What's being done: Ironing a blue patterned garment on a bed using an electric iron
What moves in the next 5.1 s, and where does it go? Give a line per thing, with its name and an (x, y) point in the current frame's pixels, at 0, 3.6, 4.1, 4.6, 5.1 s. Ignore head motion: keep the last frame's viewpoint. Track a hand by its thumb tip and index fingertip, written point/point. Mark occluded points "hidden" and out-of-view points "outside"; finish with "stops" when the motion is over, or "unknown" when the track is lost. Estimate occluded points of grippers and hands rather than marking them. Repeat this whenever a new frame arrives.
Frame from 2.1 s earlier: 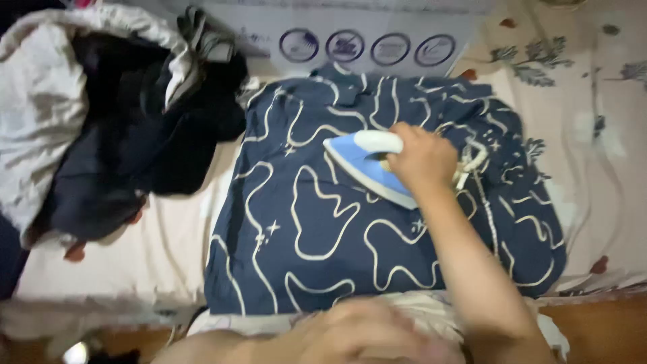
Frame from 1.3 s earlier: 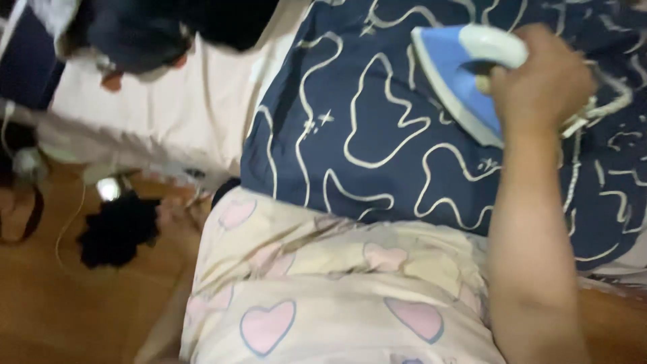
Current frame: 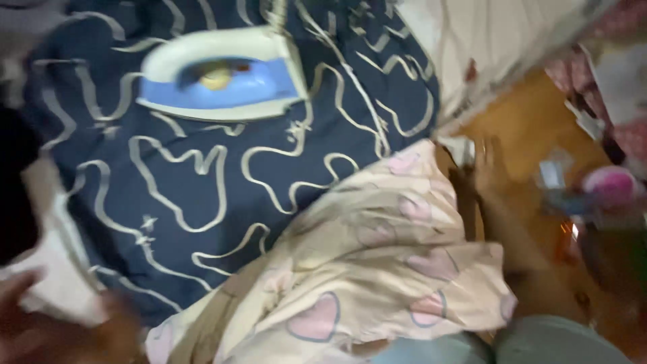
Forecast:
crumpled white tissue: hidden hidden hidden (254, 297) outside

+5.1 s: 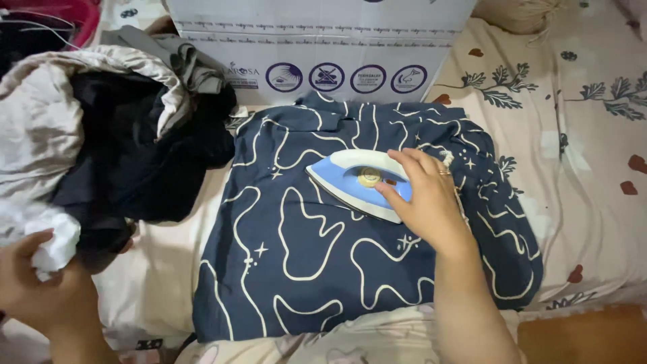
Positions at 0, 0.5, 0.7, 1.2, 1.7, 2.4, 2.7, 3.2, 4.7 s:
blue and white electric iron: (376, 183) (373, 182) (369, 183) (349, 194) (338, 207) (398, 199) (366, 194) (375, 197) (370, 203)
crumpled white tissue: (49, 237) (69, 247) (73, 267) stops
left hand: (68, 255)/(61, 234) (63, 276)/(58, 266) (39, 283)/(20, 276) (266, 205)/(266, 187) (256, 206)/(260, 187) stops
right hand: (377, 186)/(388, 154) (363, 165)/(384, 153) (353, 171)/(379, 158) (341, 185)/(354, 164) (329, 203)/(339, 177) (381, 175)/(402, 172) (347, 162)/(368, 171) (358, 171)/(376, 175) (367, 174)/(379, 177)

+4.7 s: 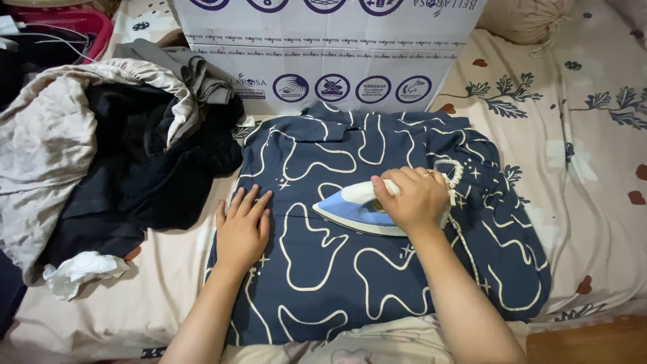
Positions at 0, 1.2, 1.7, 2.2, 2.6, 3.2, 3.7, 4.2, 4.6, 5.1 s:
blue and white electric iron: (376, 207) (375, 207) (374, 196) (369, 194) (368, 218) (366, 211) (366, 213) (364, 211) (362, 188) (365, 221)
left hand: (266, 211)/(271, 193) (266, 212)/(270, 194) (266, 211)/(270, 193) (266, 212)/(271, 194) (267, 211)/(270, 194) (266, 211)/(270, 194) (290, 198)/(298, 183) (287, 201)/(291, 185) stops
right hand: (373, 178)/(385, 182) (374, 178)/(385, 182) (371, 164)/(385, 169) (365, 162)/(380, 169) (370, 188)/(379, 190) (367, 183)/(378, 182) (371, 182)/(379, 186) (371, 179)/(378, 183) (362, 154)/(371, 161) (373, 193)/(375, 198)

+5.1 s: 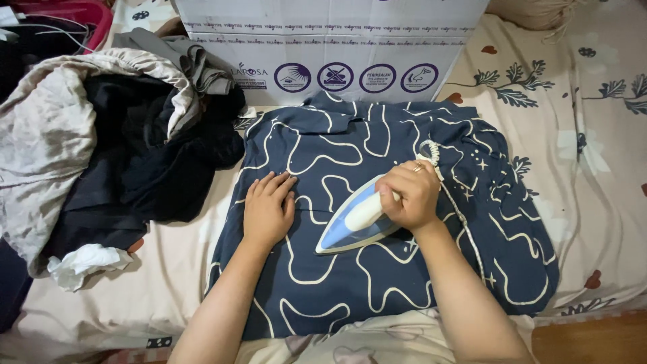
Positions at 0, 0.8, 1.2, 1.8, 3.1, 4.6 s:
blue and white electric iron: (368, 214) (364, 191) stops
right hand: (377, 186)/(378, 191) (375, 166)/(379, 171) (374, 167)/(377, 169) (373, 168)/(376, 168) (366, 173)/(375, 168) (349, 180)/(377, 163)

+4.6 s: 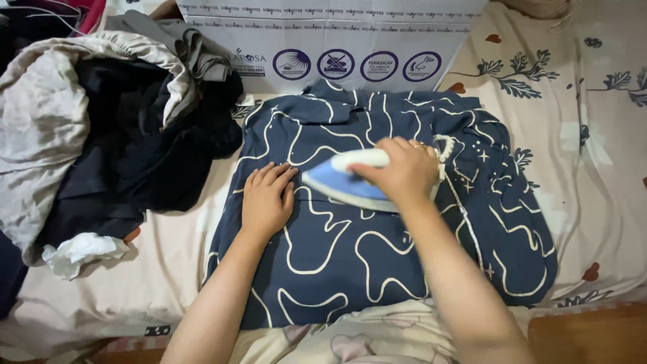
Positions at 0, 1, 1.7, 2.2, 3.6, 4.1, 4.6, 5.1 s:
blue and white electric iron: (365, 179) (367, 182) (367, 162) (365, 174) (362, 180) stops
right hand: (348, 171)/(377, 154) (352, 174)/(381, 158) (347, 148)/(379, 137) (353, 166)/(379, 149) (352, 177)/(376, 160) stops

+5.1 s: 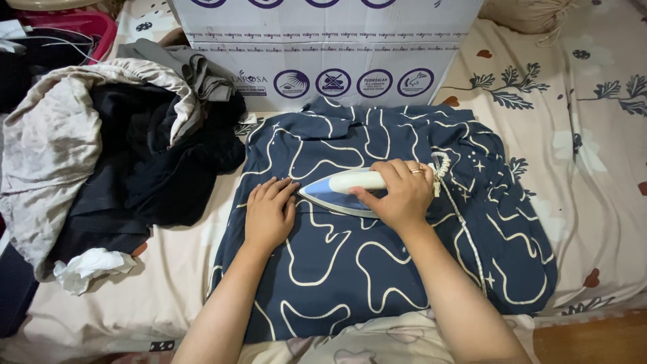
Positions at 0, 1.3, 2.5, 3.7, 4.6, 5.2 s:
blue and white electric iron: (361, 192) (367, 209) (362, 188) (360, 175) (359, 153) (364, 159)
left hand: (292, 199)/(297, 185) (293, 199)/(298, 185) (281, 194)/(287, 181) (288, 164)/(287, 149) (299, 159)/(296, 138) (294, 161)/(297, 150)
right hand: (352, 187)/(373, 171) (371, 170)/(383, 178) (360, 168)/(377, 162) (341, 155)/(356, 146) (335, 129)/(358, 123) (340, 136)/(361, 131)

